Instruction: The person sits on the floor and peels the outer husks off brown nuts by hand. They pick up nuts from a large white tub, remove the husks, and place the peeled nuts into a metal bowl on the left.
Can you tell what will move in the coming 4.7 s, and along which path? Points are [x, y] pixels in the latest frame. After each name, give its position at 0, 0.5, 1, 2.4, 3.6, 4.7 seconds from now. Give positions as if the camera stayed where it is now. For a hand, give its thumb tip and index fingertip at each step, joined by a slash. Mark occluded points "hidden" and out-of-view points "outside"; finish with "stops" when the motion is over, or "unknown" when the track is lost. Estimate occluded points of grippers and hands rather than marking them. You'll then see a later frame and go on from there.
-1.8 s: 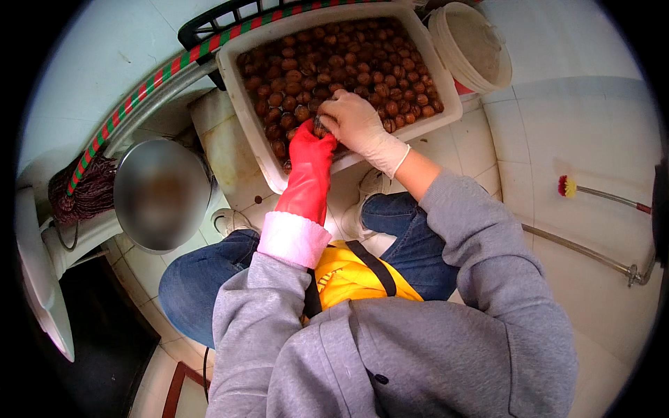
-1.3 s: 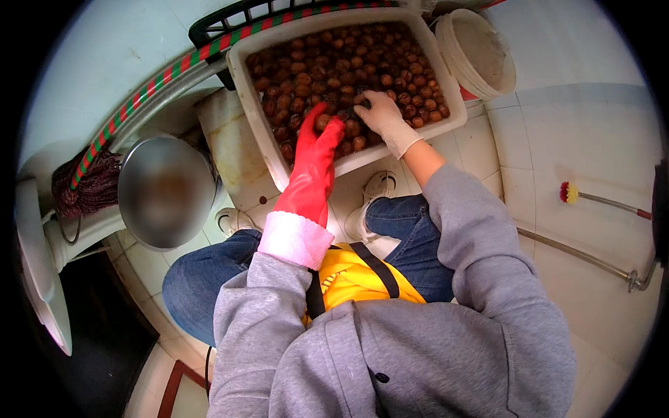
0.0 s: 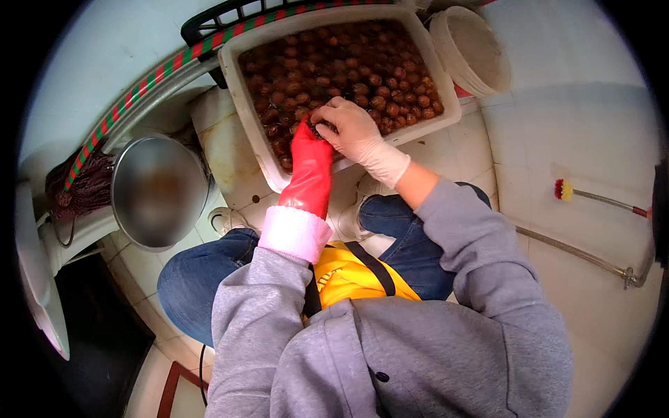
steel wool scrubber: [324, 125] [366, 103] [333, 118] [345, 105] [333, 112] [355, 101]
right hand: [320, 122]/[320, 114] [362, 111]/[371, 93] [332, 119]/[331, 112] [345, 111]/[346, 100] [330, 114]/[330, 107] [344, 110]/[344, 100]

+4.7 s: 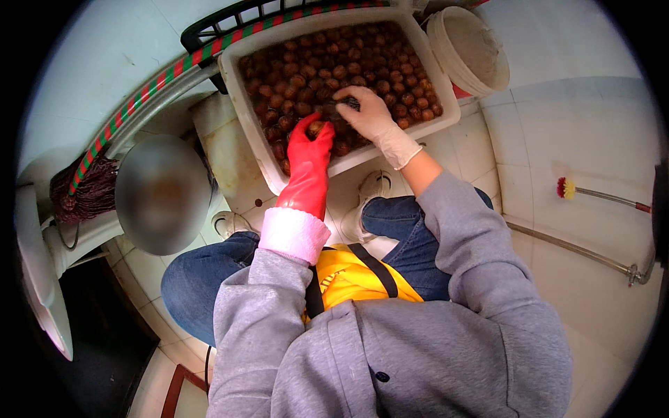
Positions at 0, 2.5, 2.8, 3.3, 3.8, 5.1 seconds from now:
steel wool scrubber: [349, 103] [373, 99] [327, 127] [357, 102] [322, 117] [374, 91]
right hand: [338, 113]/[338, 103] [366, 110]/[371, 100] [326, 126]/[322, 117] [356, 106]/[355, 99] [327, 116]/[325, 104] [377, 102]/[376, 76]

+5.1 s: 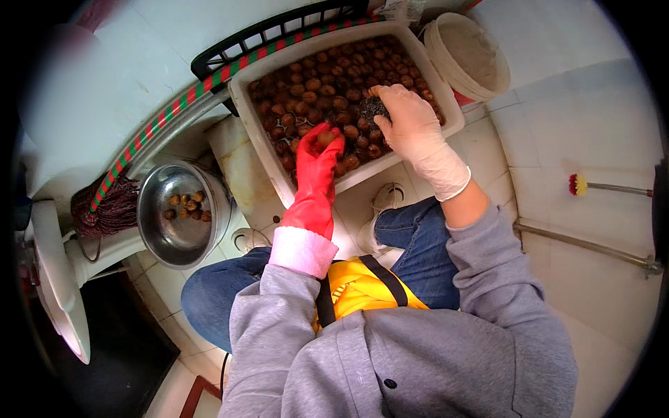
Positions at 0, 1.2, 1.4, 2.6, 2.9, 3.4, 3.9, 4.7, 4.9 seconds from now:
steel wool scrubber: [374, 108] [374, 94] [371, 93] [346, 91] [363, 93] [361, 92] [356, 92] [371, 123] [331, 138]
brown walnut: [325, 139] [328, 105] [323, 103] hidden hidden hidden hidden hidden hidden
left hand: [341, 141]/[327, 126] [315, 97]/[337, 92] [310, 97]/[332, 91] [308, 104]/[317, 102] [219, 118]/[216, 121] [179, 184]/[180, 185] [306, 123]/[301, 113] [302, 137]/[314, 126] [303, 139]/[317, 128]
right hand: [378, 117]/[375, 93] [377, 100]/[378, 79] [376, 100]/[374, 77] [347, 99]/[342, 71] [365, 97]/[363, 72] [360, 98]/[360, 73] [357, 101]/[356, 76] [369, 132]/[371, 118] [333, 142]/[333, 125]

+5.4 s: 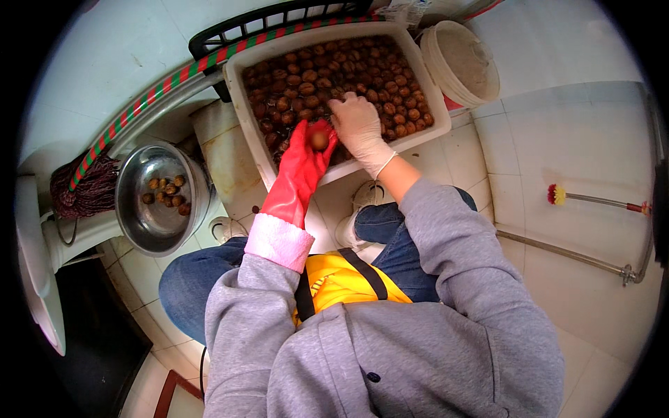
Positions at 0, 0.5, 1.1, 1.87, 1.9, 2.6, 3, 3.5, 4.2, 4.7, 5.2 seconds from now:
steel wool scrubber: [337, 108] [323, 138] [358, 112] [320, 132] [317, 133] [314, 142] [353, 119] [348, 119] [336, 119] [314, 139] [351, 117]
left hand: [302, 123]/[317, 120] [325, 136]/[313, 118] [327, 134]/[319, 117] [320, 143]/[314, 127] [319, 144]/[313, 127] [324, 142]/[313, 127] [323, 143]/[315, 126] [326, 135]/[314, 120] [323, 138]/[313, 128] [319, 138]/[309, 126] [324, 132]/[315, 122]
right hand: [339, 115]/[338, 108] [321, 138]/[322, 125] [354, 118]/[360, 101] [315, 136]/[318, 125] [314, 138]/[318, 128] [312, 145]/[315, 133] [349, 126]/[352, 112] [341, 121]/[345, 112] [329, 128]/[330, 117] [314, 133]/[313, 123] [343, 123]/[348, 110]

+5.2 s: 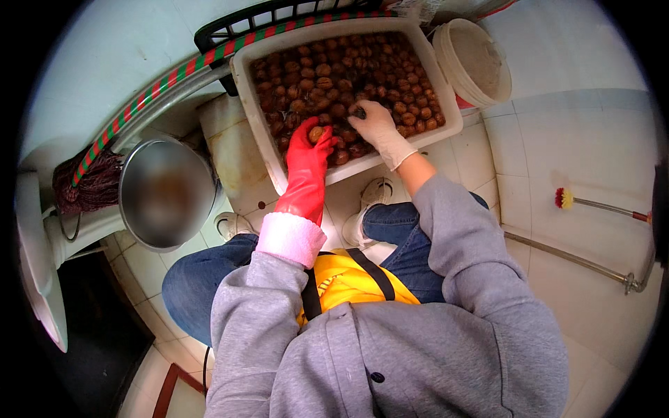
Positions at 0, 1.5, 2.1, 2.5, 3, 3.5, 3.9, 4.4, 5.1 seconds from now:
steel wool scrubber: [359, 113] [323, 125] [323, 118] [355, 115] [346, 104] [328, 120] [354, 94] [371, 86] [381, 89]
brown walnut: [316, 134] [311, 137] [318, 134] [318, 130] [322, 128] [317, 130] [325, 129] [327, 108] [330, 79]
left hand: [331, 129]/[321, 118] [322, 133]/[309, 123] [327, 134]/[314, 116] [333, 130]/[321, 114] [332, 130]/[324, 114] [327, 132]/[321, 117] [333, 132]/[329, 113] [319, 133]/[315, 117] [325, 68]/[342, 72]
right hand: [350, 119]/[355, 106] [325, 130]/[322, 113] [327, 121]/[324, 110] [354, 122]/[354, 108] [351, 109]/[351, 94] [329, 122]/[324, 109] [362, 99]/[360, 79] [380, 94]/[380, 73] [383, 94]/[387, 75]

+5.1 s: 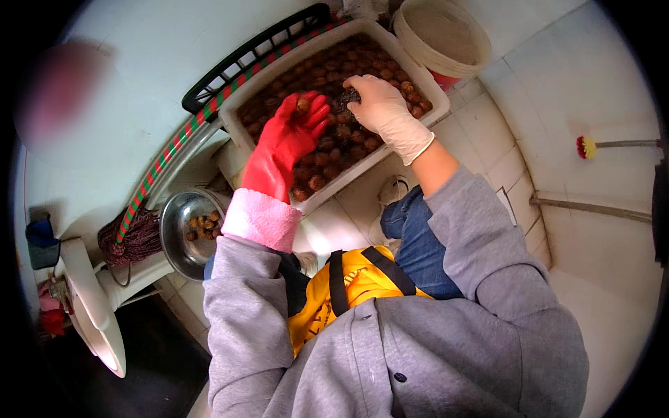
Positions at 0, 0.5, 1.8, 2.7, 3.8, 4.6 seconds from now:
steel wool scrubber: [348, 99] [278, 119] [299, 121] [307, 123] [338, 120] [317, 99]
brown walnut: [302, 106] hidden hidden [291, 155] [282, 155] hidden
left hand: [293, 98]/[312, 95] [262, 117]/[275, 109] [279, 122]/[292, 113] [277, 139]/[298, 139] [276, 144]/[295, 139] [315, 154]/[315, 147]
right hand: [350, 104]/[350, 85] [274, 122]/[273, 103] [279, 133]/[278, 111] [311, 127]/[314, 119] [339, 122]/[338, 119] [315, 102]/[315, 88]

